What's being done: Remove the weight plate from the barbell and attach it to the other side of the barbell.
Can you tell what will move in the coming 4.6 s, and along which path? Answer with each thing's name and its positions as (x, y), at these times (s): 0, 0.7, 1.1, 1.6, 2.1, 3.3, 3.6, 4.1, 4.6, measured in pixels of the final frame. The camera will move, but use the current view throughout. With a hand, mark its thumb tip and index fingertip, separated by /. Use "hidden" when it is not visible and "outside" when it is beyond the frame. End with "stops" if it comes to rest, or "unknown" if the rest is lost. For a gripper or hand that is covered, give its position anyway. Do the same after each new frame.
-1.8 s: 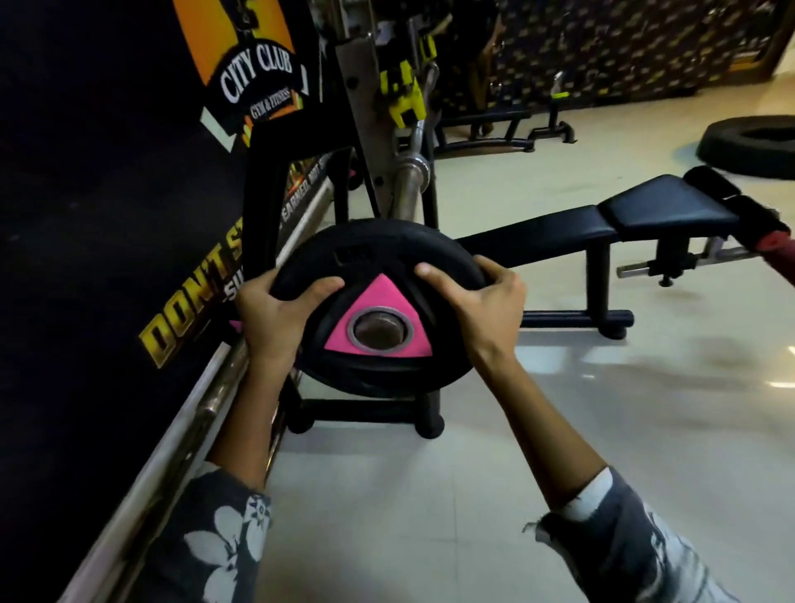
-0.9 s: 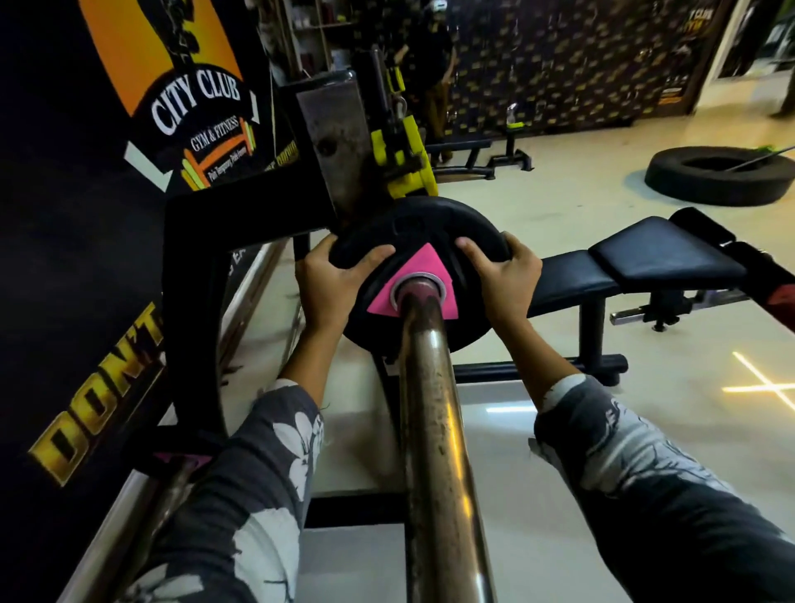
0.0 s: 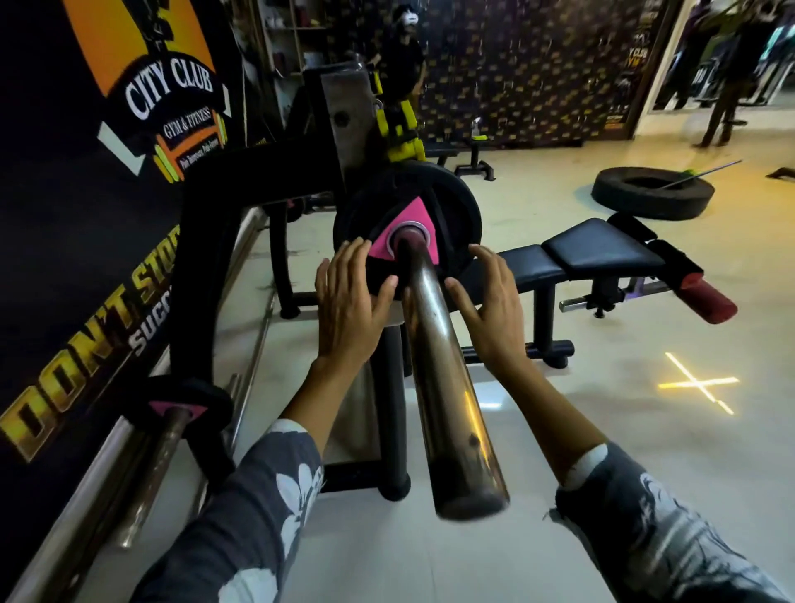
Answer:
black weight plate with pink triangle: (178, 405) (178, 405) (178, 405) (178, 405) (167, 401) outside outside (495, 537) (439, 340)
left hand: (391, 275)/(368, 245) outside outside (94, 486)/(95, 482) (149, 397)/(141, 386) outside outside (439, 485)/(354, 501) (401, 303)/(367, 286)
right hand: (447, 277)/(467, 248) outside outside (172, 453)/(187, 438) (192, 399)/(202, 388) outside outside (583, 464)/(581, 474) (496, 301)/(502, 297)

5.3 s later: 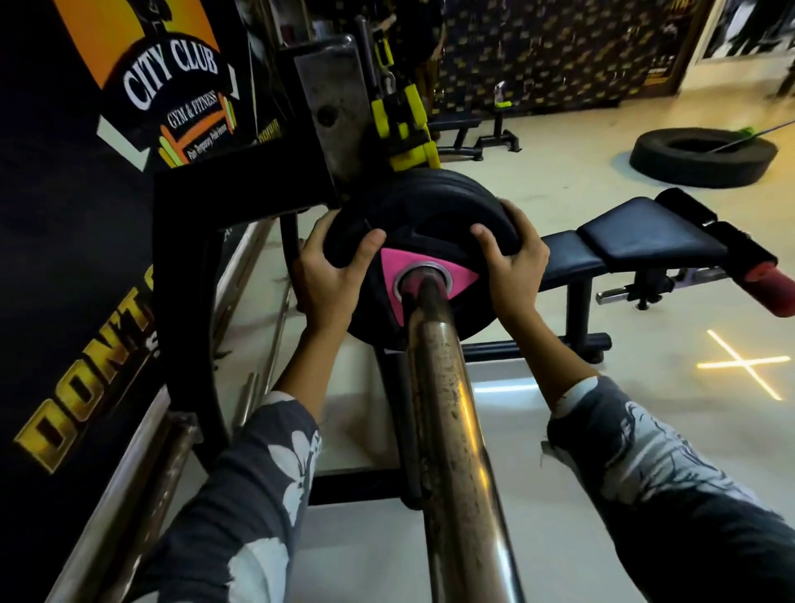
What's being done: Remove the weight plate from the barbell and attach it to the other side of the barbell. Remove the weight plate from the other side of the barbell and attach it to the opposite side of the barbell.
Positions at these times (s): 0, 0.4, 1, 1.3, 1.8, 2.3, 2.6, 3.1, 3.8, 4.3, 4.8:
black weight plate with pink triangle: (420, 267) (425, 273) (427, 301) (427, 301) (427, 301) hidden hidden hidden hidden hidden hidden
left hand: (375, 226)/(351, 213) (374, 239)/(337, 219) outside outside outside outside outside outside outside outside outside
right hand: (474, 220)/(488, 205) (480, 229)/(500, 209) outside outside outside outside outside outside outside outside outside

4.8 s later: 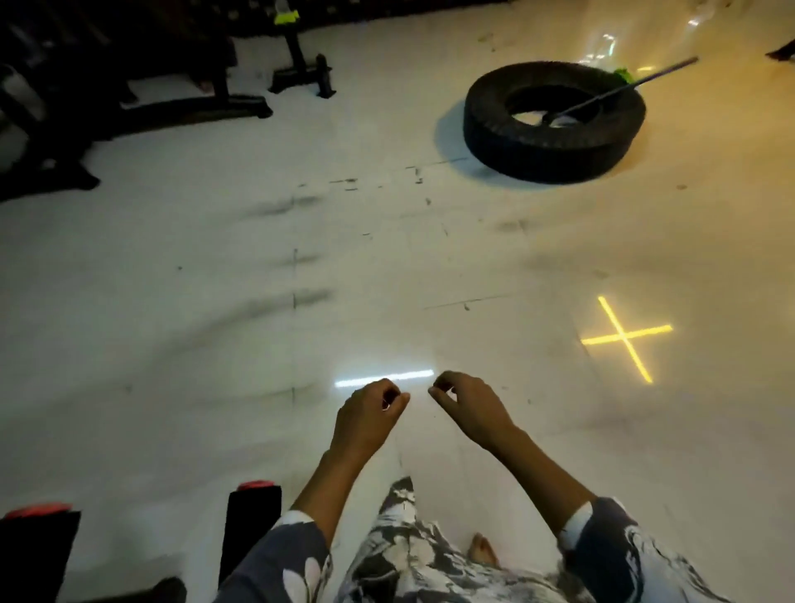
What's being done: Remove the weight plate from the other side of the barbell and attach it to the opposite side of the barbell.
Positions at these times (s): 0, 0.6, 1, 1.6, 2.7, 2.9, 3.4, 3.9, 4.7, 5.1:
left hand: (407, 393)/(400, 400) (249, 209)/(244, 217) (164, 147)/(161, 158) (18, 105)/(20, 117) outside outside outside outside outside outside
right hand: (430, 388)/(437, 391) (264, 204)/(270, 206) (173, 136)/(180, 141) (30, 99)/(39, 106) outside outside outside outside outside outside

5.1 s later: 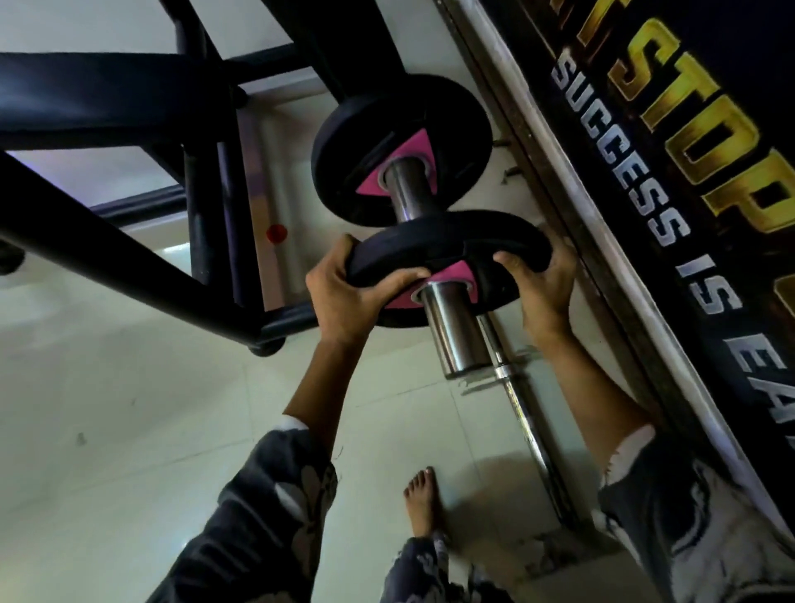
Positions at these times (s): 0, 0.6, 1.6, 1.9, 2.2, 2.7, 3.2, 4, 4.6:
black weight plate with pink triangle: (445, 271) outside hidden hidden hidden hidden hidden hidden hidden

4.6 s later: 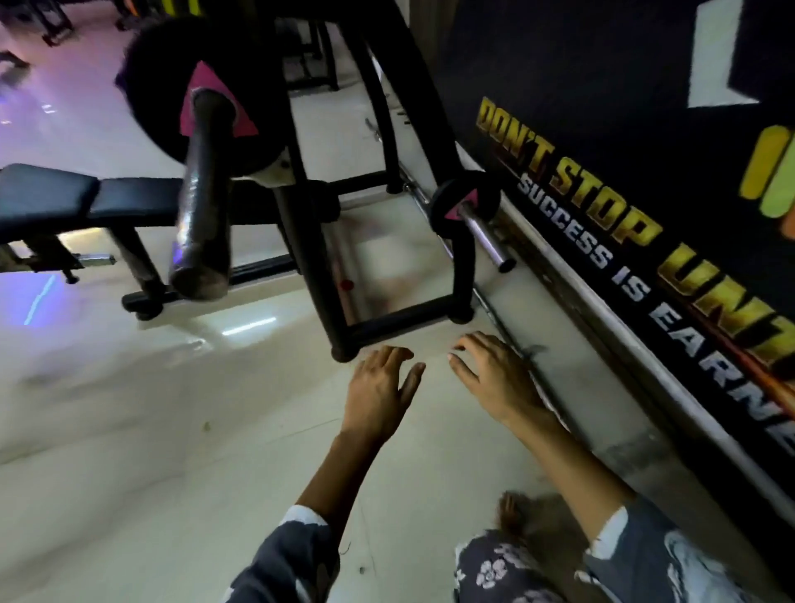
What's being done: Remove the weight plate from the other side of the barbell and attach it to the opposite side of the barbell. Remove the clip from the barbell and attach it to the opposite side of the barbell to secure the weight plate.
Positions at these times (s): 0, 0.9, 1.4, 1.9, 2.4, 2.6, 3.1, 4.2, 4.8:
black weight plate with pink triangle: (463, 205) (472, 202) (492, 226) (552, 303) (365, 286) (246, 264) (225, 207) (232, 108) (219, 114)
left hand: (425, 364)/(411, 354) (465, 198)/(452, 195) (485, 215)/(473, 218) (539, 288)/(524, 287) (306, 270)/(283, 304) (148, 232)/(146, 260) (144, 156)/(131, 182) (168, 59)/(166, 51) (188, 13)/outside
right hand: (449, 354)/(456, 354) (485, 190)/(491, 186) (506, 213)/(517, 212) (581, 272)/(595, 274) (417, 215)/(439, 239) (267, 184)/(327, 213) (229, 130)/(274, 156) (254, 37)/(266, 37) (154, 14)/(193, 23)

